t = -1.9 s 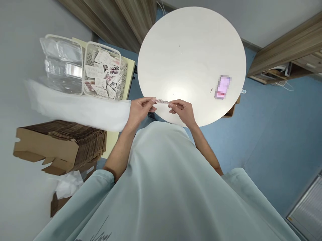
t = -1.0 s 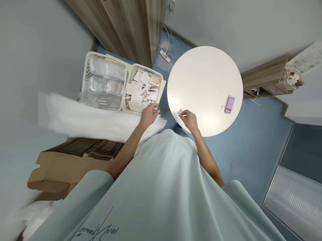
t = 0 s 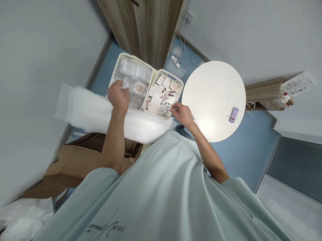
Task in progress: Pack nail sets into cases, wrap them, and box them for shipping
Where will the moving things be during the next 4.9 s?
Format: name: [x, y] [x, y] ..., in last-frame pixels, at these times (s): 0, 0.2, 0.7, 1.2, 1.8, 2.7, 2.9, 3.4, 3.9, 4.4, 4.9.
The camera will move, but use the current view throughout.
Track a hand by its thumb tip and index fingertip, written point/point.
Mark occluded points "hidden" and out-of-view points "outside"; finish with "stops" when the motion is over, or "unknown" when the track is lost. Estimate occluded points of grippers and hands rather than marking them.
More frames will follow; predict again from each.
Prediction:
press-on nail set card: hidden hidden hidden hidden [219, 125] [213, 124] [211, 126] [193, 117] [191, 117] [210, 119] [225, 128]
small clear plastic case: hidden [132, 83] [197, 117] [216, 129] [222, 134] [212, 127] [207, 127] [193, 125] [187, 126] [202, 123] [214, 124]
right hand: [170, 109]/[171, 110] [173, 110]/[173, 110] [196, 124]/[199, 108] [212, 134]/[215, 121] [221, 140]/[219, 129] [218, 126]/[211, 126] [214, 125]/[208, 126] [194, 116]/[196, 115] [192, 119]/[193, 117] [211, 120]/[211, 119] [228, 129]/[223, 127]

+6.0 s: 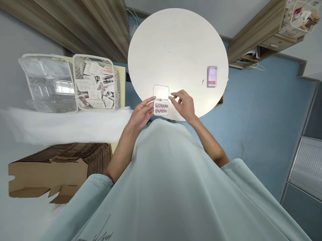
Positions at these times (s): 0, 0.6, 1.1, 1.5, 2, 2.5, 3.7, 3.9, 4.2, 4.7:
press-on nail set card: [161, 108] [160, 110] [159, 104] [158, 103] [157, 104] [152, 105] [155, 102] stops
small clear plastic case: [161, 101] [160, 102] [159, 104] [158, 102] [157, 103] [153, 105] [156, 102] stops
white foam wrapping sheet: [70, 126] [70, 126] [70, 126] [70, 126] [70, 126] [70, 126] [70, 126] [70, 126] [70, 126] [64, 126]
left hand: [155, 102]/[156, 97] [153, 105]/[155, 100] [149, 97]/[153, 95] [151, 99]/[152, 93] [151, 108]/[146, 98] [149, 110]/[143, 101] [139, 113]/[138, 107] [116, 124]/[114, 120] [107, 128]/[103, 124] [111, 128]/[111, 124]
right hand: [168, 96]/[169, 96] [165, 85]/[167, 91] [163, 111]/[164, 107] [161, 108]/[166, 106] [157, 108]/[162, 108] [151, 110]/[157, 109] [156, 106]/[157, 107] [146, 109]/[149, 109] [118, 117]/[124, 115] [113, 122]/[118, 120]

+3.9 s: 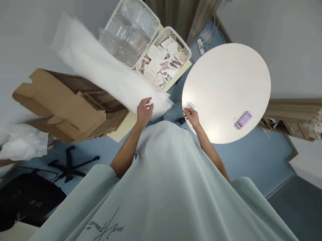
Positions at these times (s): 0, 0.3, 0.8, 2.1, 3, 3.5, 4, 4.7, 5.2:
white foam wrapping sheet: [111, 74] [111, 74] [107, 70] [175, 106] [231, 92] [218, 96] [215, 100] stops
left hand: [153, 104]/[153, 98] [141, 99]/[139, 93] [141, 100]/[142, 96] [185, 111]/[179, 105] [239, 103]/[236, 102] [212, 99]/[208, 98] [203, 112]/[201, 108] [186, 111]/[191, 103] [184, 112]/[189, 105]
right hand: [183, 109]/[183, 109] [161, 100]/[163, 100] [154, 100]/[156, 101] [215, 111]/[211, 115] [238, 127]/[232, 128] [227, 114]/[222, 118] [211, 121]/[213, 123] [218, 116]/[217, 118] [212, 125]/[214, 125]

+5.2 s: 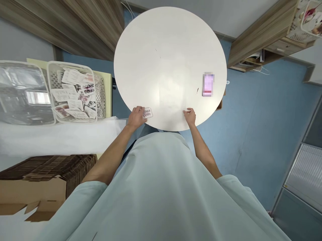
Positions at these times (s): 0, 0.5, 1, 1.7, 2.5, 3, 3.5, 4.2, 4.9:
press-on nail set card: [147, 113] [169, 113] [169, 114] hidden hidden hidden hidden hidden hidden
small clear plastic case: [147, 113] [169, 113] [168, 114] hidden hidden hidden hidden hidden hidden
white foam wrapping sheet: [170, 84] [174, 80] [175, 78] [166, 78] [166, 79] [166, 82] [172, 82] [164, 81] [164, 76]
left hand: [145, 119]/[146, 109] [165, 119]/[169, 110] [165, 119]/[168, 110] [162, 114]/[162, 114] [161, 114]/[161, 114] [162, 115]/[162, 112] [169, 124]/[171, 114] [165, 123]/[167, 117] [161, 110]/[161, 112]
right hand: [184, 111]/[186, 109] [184, 118]/[183, 119] [175, 118]/[175, 119] [163, 118]/[163, 120] [170, 115]/[172, 115] [169, 114]/[171, 116] [168, 115]/[172, 119] [174, 120]/[168, 115] [170, 111]/[170, 113]

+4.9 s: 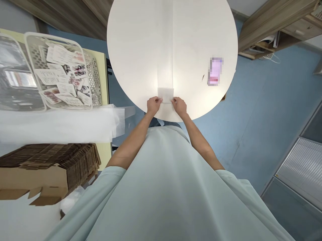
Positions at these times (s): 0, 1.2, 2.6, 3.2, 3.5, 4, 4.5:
white foam wrapping sheet: [166, 59] [166, 73] [162, 67] [166, 79] [164, 79] [165, 77] [170, 83]
left hand: [162, 99]/[162, 101] [165, 116]/[166, 105] [162, 101]/[166, 92] [161, 114]/[164, 102] [162, 109]/[160, 102] [159, 101]/[158, 99] [161, 101]/[165, 94]
right hand: [172, 100]/[171, 102] [170, 115]/[166, 107] [169, 99]/[165, 91] [165, 113]/[165, 103] [167, 108]/[167, 103] [169, 97]/[170, 98] [166, 105]/[164, 97]

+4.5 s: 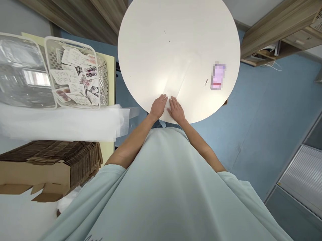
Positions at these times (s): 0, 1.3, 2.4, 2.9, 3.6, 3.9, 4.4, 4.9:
white foam wrapping sheet: [175, 86] [169, 89] [167, 98] [167, 95] [168, 100] [167, 107] [165, 99] [163, 97]
left hand: [165, 103]/[169, 96] [166, 102]/[162, 98] [163, 112]/[166, 107] [164, 103]/[162, 102] [164, 111]/[168, 103] [162, 117]/[166, 109] [164, 103]/[163, 101] [165, 99]/[159, 94]
right hand: [169, 107]/[168, 99] [172, 96]/[173, 95] [170, 113]/[168, 107] [170, 97]/[171, 99] [170, 111]/[167, 102] [168, 116]/[166, 108] [168, 101]/[167, 96] [168, 97]/[165, 93]

